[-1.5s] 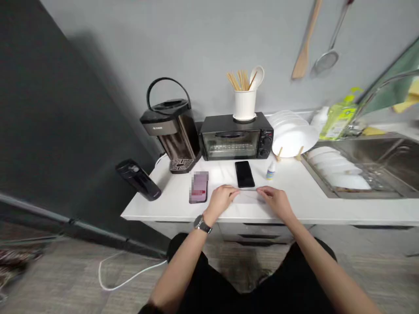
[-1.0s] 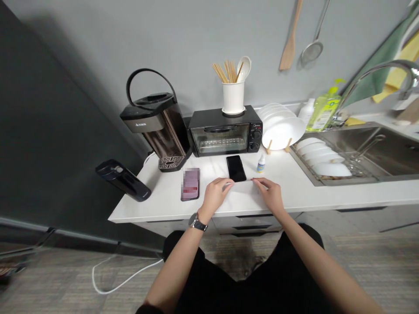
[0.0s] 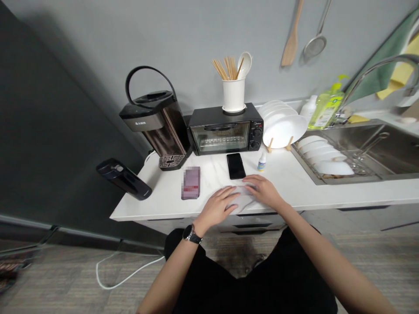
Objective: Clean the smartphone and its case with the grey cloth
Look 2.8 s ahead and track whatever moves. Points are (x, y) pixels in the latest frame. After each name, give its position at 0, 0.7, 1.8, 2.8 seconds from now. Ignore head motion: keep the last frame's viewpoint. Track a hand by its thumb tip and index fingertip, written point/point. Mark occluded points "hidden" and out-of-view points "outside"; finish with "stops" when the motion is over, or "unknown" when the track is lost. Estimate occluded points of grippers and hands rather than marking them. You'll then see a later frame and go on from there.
grey cleaning cloth: (243, 200) (244, 197) (238, 184) (238, 196)
left hand: (238, 207)/(241, 195) (240, 209)/(245, 193) (238, 188)/(237, 174) (232, 195)/(229, 182)
right hand: (245, 187)/(241, 182) (250, 204)/(245, 188) (241, 187)/(239, 175) (247, 198)/(242, 188)

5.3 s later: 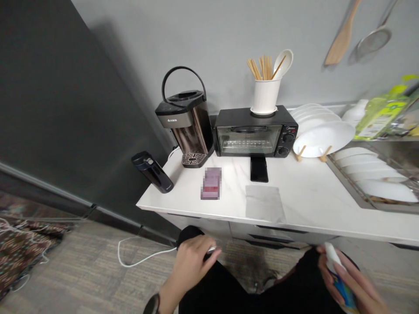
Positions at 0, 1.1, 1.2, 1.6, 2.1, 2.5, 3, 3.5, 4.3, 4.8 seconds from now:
small white spray bottle with blue label: hidden (304, 225) (301, 225) (303, 224) (276, 196) (274, 197) (278, 195) (292, 188) (276, 193) (278, 193)
left hand: (216, 246)/(212, 251) (254, 197)/(251, 202) (253, 197)/(251, 202) (254, 197)/(250, 202) (251, 195)/(248, 201) (248, 191)/(244, 200) (249, 191)/(247, 198) (252, 194)/(253, 197) (250, 192)/(251, 195) (248, 191)/(250, 194)

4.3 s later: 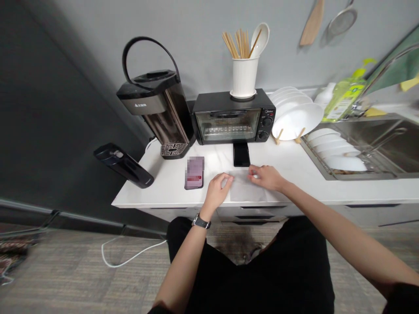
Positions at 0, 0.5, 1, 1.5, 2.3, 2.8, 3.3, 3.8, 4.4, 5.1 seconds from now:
small white spray bottle with blue label: (257, 176) (258, 176) (260, 185) (273, 190) (289, 151) stops
black smartphone: (241, 154) (241, 154) (241, 154) (241, 154) (241, 154) (242, 153) (240, 160) (259, 210) (265, 219) (262, 216)
left hand: (232, 178)/(234, 181) (231, 177)/(233, 180) (256, 190)/(255, 186) (269, 193)/(267, 188) (244, 190)/(245, 177) (251, 161)/(234, 153) (234, 179)/(233, 163) (245, 222)/(244, 200) (251, 230)/(251, 208) (254, 231)/(248, 200)
right hand: (249, 176)/(251, 175) (252, 175)/(253, 174) (251, 187)/(257, 187) (260, 188)/(267, 196) (281, 158)/(296, 148) (294, 168)/(295, 164) (290, 174)/(287, 172) (275, 186)/(262, 188) (279, 192)/(271, 198) (289, 215)/(274, 203)

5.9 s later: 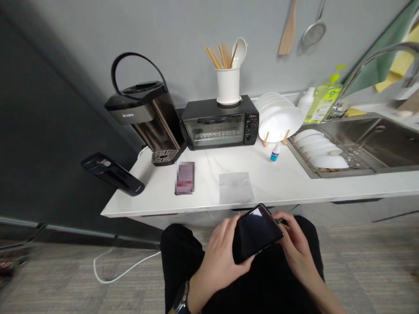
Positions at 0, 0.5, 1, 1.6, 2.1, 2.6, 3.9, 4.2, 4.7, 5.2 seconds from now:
grey cleaning cloth: (236, 188) (236, 188) (236, 188) (236, 188) (236, 188) (236, 188) (256, 173) (232, 184) (246, 179) (252, 180)
black smartphone: (257, 233) (249, 235) (226, 170) (234, 157) (230, 161) stops
translucent grey phone case with black rim: (278, 224) (262, 217) (275, 221) (288, 223) (243, 198) (241, 184) (239, 185) (246, 183) (243, 188) (242, 185)
left hand: (247, 254)/(241, 215) (248, 253)/(237, 217) (234, 183)/(227, 152) (233, 164)/(232, 153) (223, 170)/(222, 155) (244, 203)/(236, 176) (233, 201)/(227, 174) (231, 199)/(228, 174) (235, 198)/(232, 175) (236, 199)/(232, 175)
right hand: (278, 225)/(273, 218) (260, 232)/(248, 222) (301, 220)/(292, 208) (311, 223)/(299, 214) (250, 181)/(242, 183) (248, 174)/(241, 171) (248, 186)/(246, 179) (228, 205)/(225, 194) (233, 196)/(236, 183) (253, 193)/(252, 181)

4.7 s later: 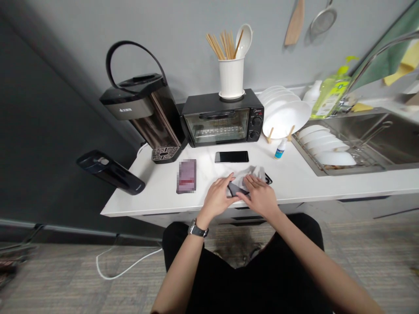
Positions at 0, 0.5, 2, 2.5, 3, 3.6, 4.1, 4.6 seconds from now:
grey cleaning cloth: (250, 177) (257, 179) (247, 183) (256, 177) (250, 185) (241, 186) (236, 184) (254, 178)
right hand: (237, 194)/(239, 181) (258, 191)/(256, 179) (238, 193)/(237, 183) (256, 189)/(254, 179) (247, 200)/(243, 190) (237, 204)/(234, 193) (228, 202)/(227, 189) (242, 190)/(243, 179)

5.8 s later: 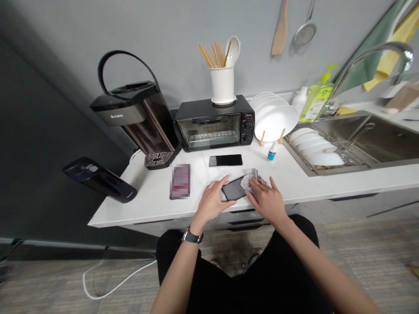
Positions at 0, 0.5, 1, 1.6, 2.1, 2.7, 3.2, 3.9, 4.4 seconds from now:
grey cleaning cloth: (250, 181) (251, 181) (244, 186) (242, 185) (232, 189) (231, 190) (229, 188) (236, 189) (232, 188)
right hand: (245, 192)/(243, 182) (250, 192)/(247, 184) (242, 200)/(239, 193) (241, 200)/(237, 193) (226, 210)/(226, 198) (226, 209)/(225, 198) (223, 205)/(221, 196) (233, 206)/(229, 198) (223, 207)/(223, 194)

